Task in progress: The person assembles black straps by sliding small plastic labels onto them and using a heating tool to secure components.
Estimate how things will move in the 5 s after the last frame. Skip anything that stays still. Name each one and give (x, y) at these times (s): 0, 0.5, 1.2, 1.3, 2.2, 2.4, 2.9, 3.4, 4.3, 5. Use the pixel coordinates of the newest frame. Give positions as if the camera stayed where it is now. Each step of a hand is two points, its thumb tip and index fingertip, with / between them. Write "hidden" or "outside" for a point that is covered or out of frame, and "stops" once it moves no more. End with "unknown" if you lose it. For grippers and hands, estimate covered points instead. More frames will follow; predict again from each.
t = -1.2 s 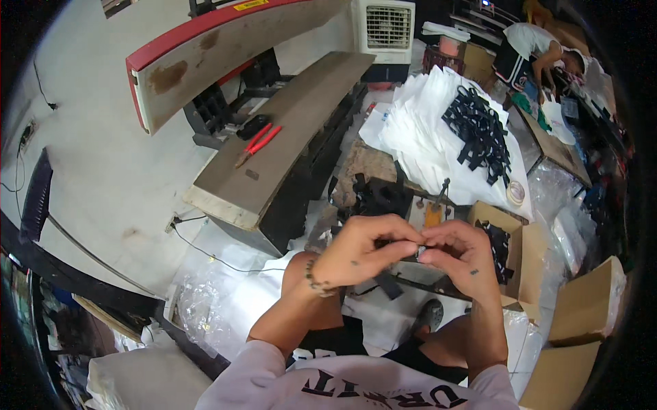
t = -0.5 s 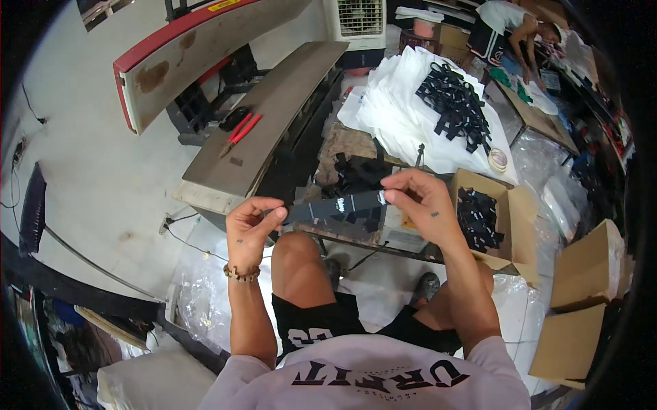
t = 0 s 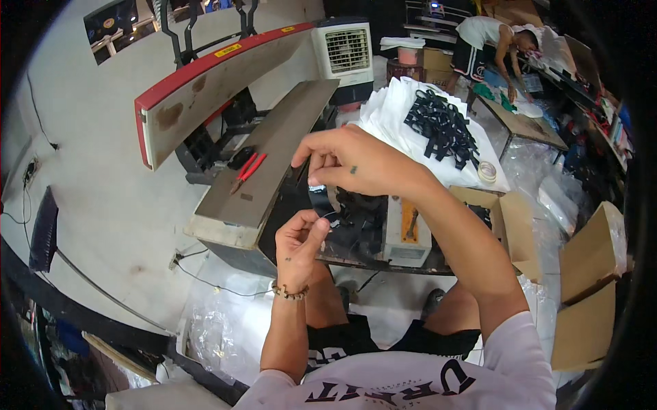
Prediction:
black strap with white printed logos: (325, 208) (329, 204) (382, 227) (391, 232) (412, 191) (412, 193) (410, 196) (409, 198) (393, 197) (413, 188)
left hand: (324, 223)/(325, 214) (325, 215)/(330, 215) (373, 237)/(373, 242) (381, 244)/(381, 248) (405, 191)/(405, 186) (407, 192)/(405, 187) (405, 193)/(405, 191) (404, 194)/(405, 193) (393, 194)/(395, 193) (400, 188)/(399, 182)
right hand: (315, 179)/(303, 164) (333, 164)/(326, 150) (397, 207)/(392, 198) (409, 206)/(406, 197) (421, 191)/(420, 188) (420, 194)/(418, 190) (419, 196)/(417, 193) (419, 198)/(416, 195) (436, 199)/(434, 195) (429, 192)/(427, 182)

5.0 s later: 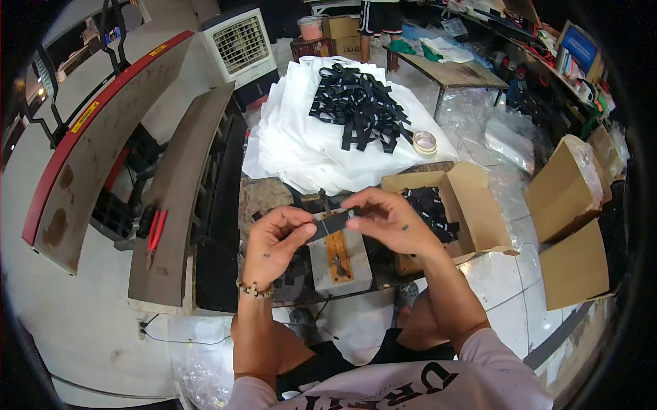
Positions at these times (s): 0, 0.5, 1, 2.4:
left hand: (312, 227)/(310, 219) (318, 228)/(319, 223) (318, 227)/(321, 221) (272, 228)/(270, 224)
right hand: (351, 224)/(347, 208) (346, 223)/(342, 219) (345, 225)/(341, 219) (411, 217)/(411, 209)

